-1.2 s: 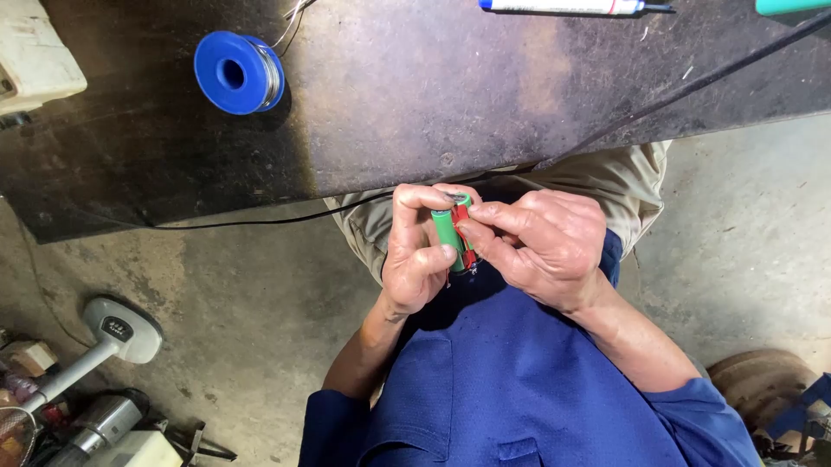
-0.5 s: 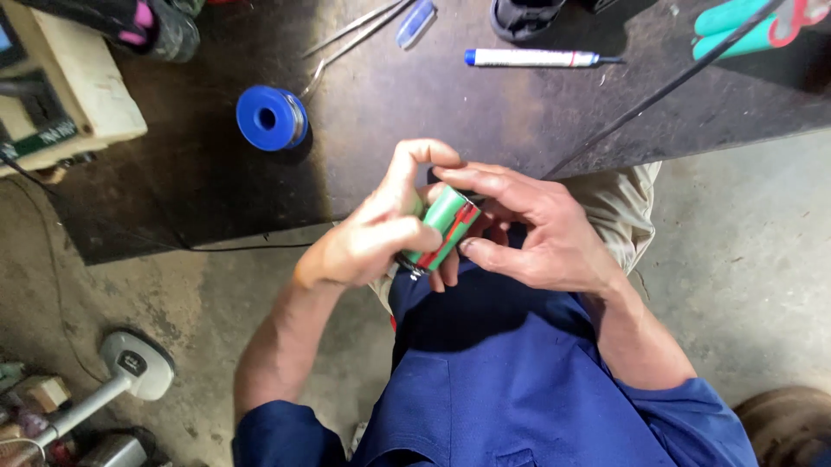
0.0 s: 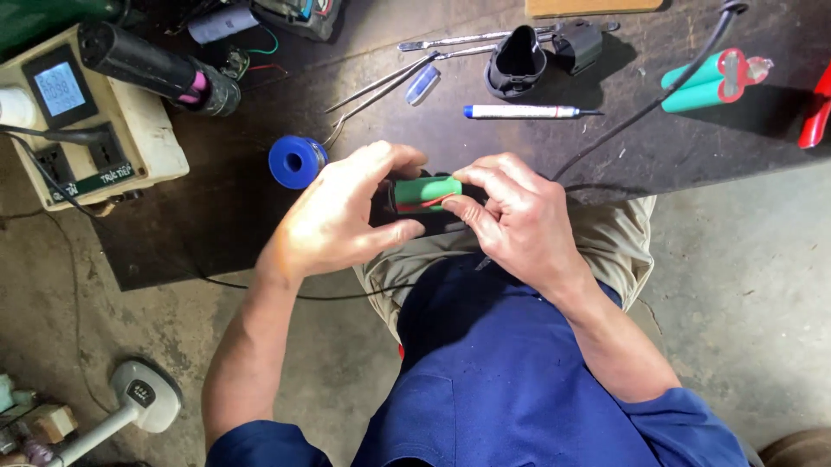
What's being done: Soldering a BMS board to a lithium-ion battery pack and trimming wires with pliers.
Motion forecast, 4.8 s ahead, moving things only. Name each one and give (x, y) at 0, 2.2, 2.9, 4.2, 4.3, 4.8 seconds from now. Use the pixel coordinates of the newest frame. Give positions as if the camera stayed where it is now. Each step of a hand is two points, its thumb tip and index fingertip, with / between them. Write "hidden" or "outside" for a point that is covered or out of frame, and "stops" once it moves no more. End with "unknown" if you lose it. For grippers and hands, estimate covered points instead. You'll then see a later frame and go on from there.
green battery pack with red wires: (423, 195) (432, 176) stops
blue spool of solder wire: (299, 162) (296, 161) (312, 158) (417, 67) (413, 69) (343, 144)
left hand: (415, 229)/(425, 164) (323, 169)/(295, 121) (333, 153)/(316, 123) (424, 105)/(389, 127) (423, 99)/(399, 112) (382, 135)/(387, 147)

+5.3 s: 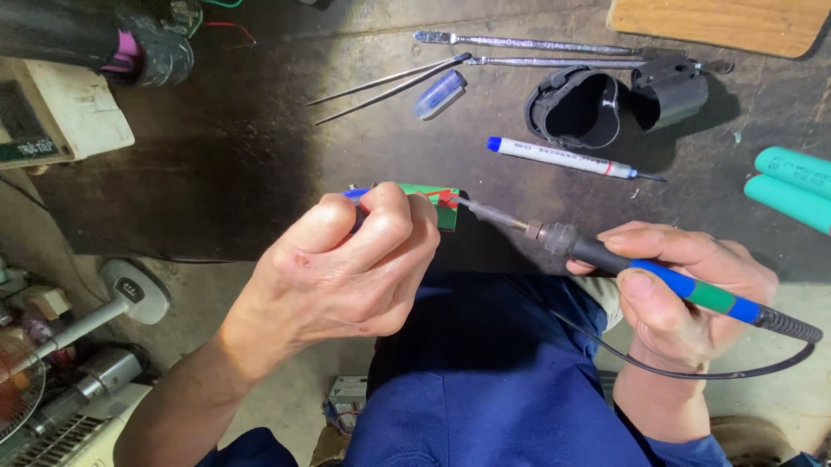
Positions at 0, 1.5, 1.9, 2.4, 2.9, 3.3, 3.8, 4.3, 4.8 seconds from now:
blue spool of solder wire: (356, 197) (359, 192) (358, 189) (361, 190) (367, 187) (365, 188) (378, 186) (383, 186) (388, 183)
left hand: (390, 244)/(398, 215) (404, 225)/(397, 223) (405, 221)/(398, 221) (404, 226)/(402, 221) (418, 222)/(413, 207) (412, 225)/(408, 216) (443, 209)/(420, 212) (428, 222)/(425, 204) (425, 217)/(426, 209)

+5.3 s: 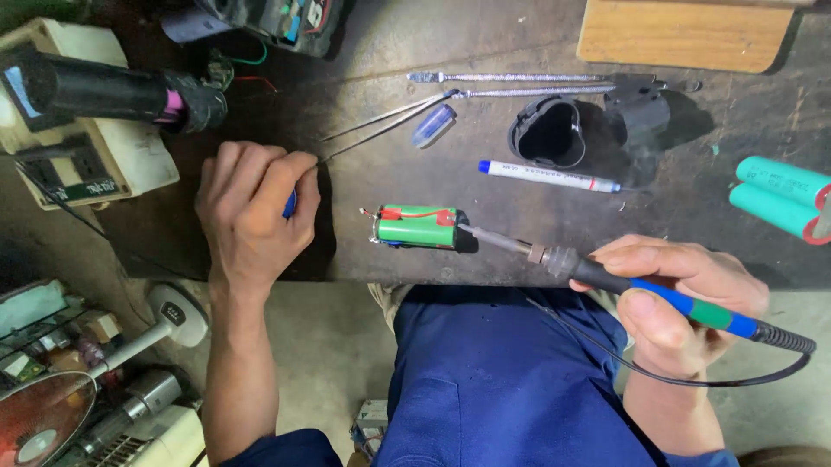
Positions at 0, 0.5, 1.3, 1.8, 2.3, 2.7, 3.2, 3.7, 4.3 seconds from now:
soldering iron with blue-green handle: (617, 283) (612, 280) (612, 276) (611, 277) (607, 276) (608, 276) (607, 276) (603, 276) (593, 276)
metal tweezers with blue end: (390, 121) (387, 103) (302, 71) (298, 94) (339, 134) (370, 168) (363, 169) (368, 181) (373, 180)
left hand: (304, 163)/(309, 170) (348, 120)/(341, 121) (308, 122)/(346, 81) (309, 118)/(340, 124) (362, 169)/(340, 122) (393, 194)/(383, 169) (384, 193)/(370, 175) (391, 203)/(384, 182) (397, 207)/(383, 184)
right hand: (624, 295)/(614, 261) (628, 297)/(653, 316) (623, 285)/(615, 258) (627, 292)/(618, 258) (624, 291)/(615, 255) (628, 291)/(617, 258) (629, 291)/(615, 257) (614, 287)/(609, 255) (604, 286)/(597, 260)

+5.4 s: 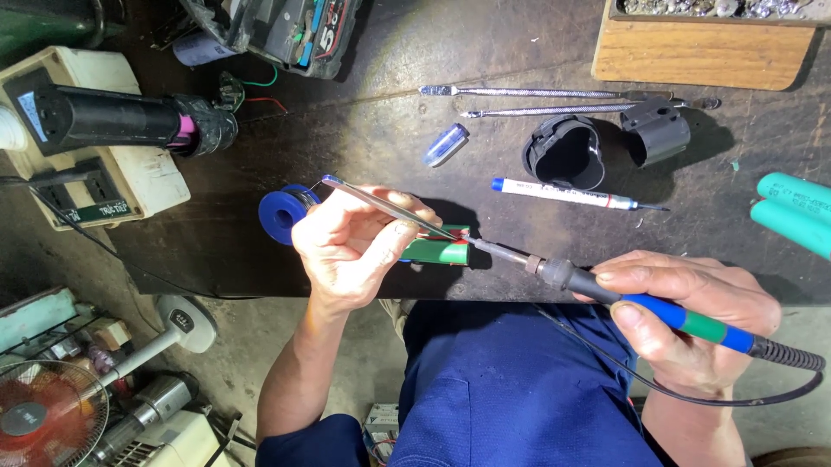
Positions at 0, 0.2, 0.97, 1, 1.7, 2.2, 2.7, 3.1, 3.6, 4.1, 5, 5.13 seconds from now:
metal tweezers with blue end: (391, 209) (391, 209) (388, 211) (388, 211) (391, 206) (387, 208) (389, 204) (387, 202) (394, 210) (400, 217) (409, 226) (410, 226)
left hand: (413, 234)/(391, 209) (413, 231)/(392, 211) (411, 232)/(395, 207) (412, 232)/(396, 207) (412, 227)/(388, 202) (411, 229)/(390, 205) (414, 225)/(396, 208) (412, 222)/(397, 208) (422, 226)/(410, 215) (424, 230)/(413, 222) (431, 235)/(406, 231) (430, 236)/(405, 229)

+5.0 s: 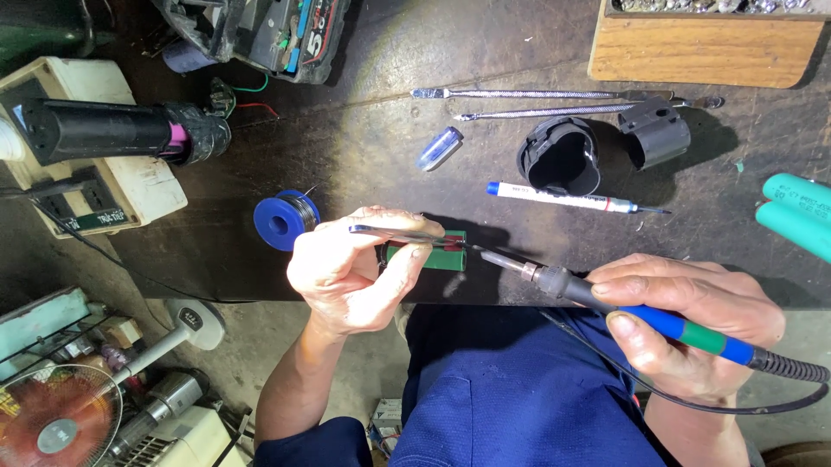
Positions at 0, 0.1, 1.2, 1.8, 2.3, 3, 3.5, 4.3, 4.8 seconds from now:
soldering iron with blue-green handle: (604, 300) (604, 299) (604, 300) (602, 300) (602, 300) (602, 301) (611, 301) (638, 309) (641, 306)
metal tweezers with blue end: (403, 235) (403, 236) (420, 264) (410, 269) (404, 274) (410, 277) (411, 278) (414, 287) (417, 286)
left hand: (425, 243)/(399, 240) (424, 245)/(397, 239) (435, 257)/(442, 246) (431, 262)/(433, 248) (429, 264)/(435, 248) (433, 265)/(445, 252) (431, 269)/(444, 252) stops
right hand: (608, 315)/(607, 289) (608, 313)/(607, 290) (605, 313)/(607, 287) (603, 313)/(604, 290) (604, 313)/(604, 289) (604, 315)/(605, 289) (619, 316)/(612, 287) (663, 324)/(653, 299) (666, 325)/(656, 295)

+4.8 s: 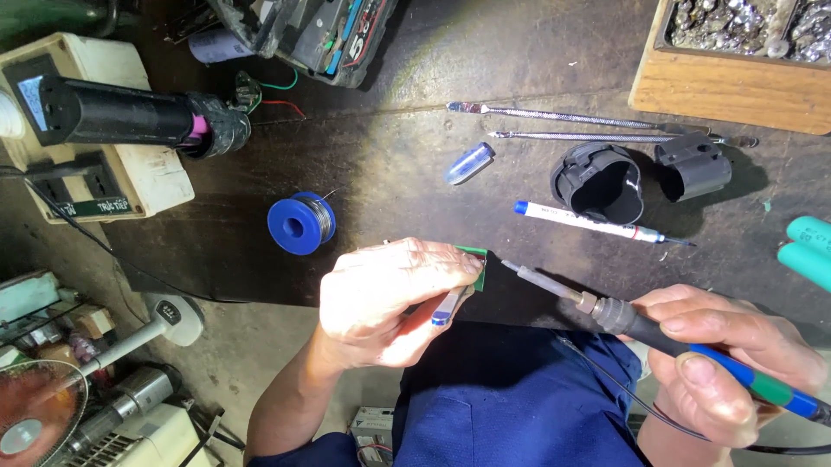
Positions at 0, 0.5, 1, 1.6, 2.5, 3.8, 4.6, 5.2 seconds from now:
green battery pack with red wires: (473, 267) (473, 267) (473, 267) (473, 267) (473, 267) (456, 291) (450, 295) (448, 292)
soldering iron with blue-green handle: (663, 337) (666, 338) (664, 334) (665, 336) (663, 334) (643, 355) (506, 328) outside
metal tweezers with blue end: (449, 305) (456, 293) (456, 288) (460, 290) (460, 282) (391, 155) stops
left hand: (459, 291)/(475, 276) (451, 288)/(472, 273) (459, 290)/(473, 275) (459, 291)/(471, 276) (462, 292)/(470, 277) (431, 307)/(433, 309) (439, 324)/(441, 328) (446, 322)/(423, 306)
right hand: (689, 359)/(680, 327) (686, 363)/(681, 326) (686, 361)/(683, 325) (689, 361)/(684, 323) (688, 361)/(681, 320) (672, 403)/(656, 380) (458, 333)/(494, 331) outside

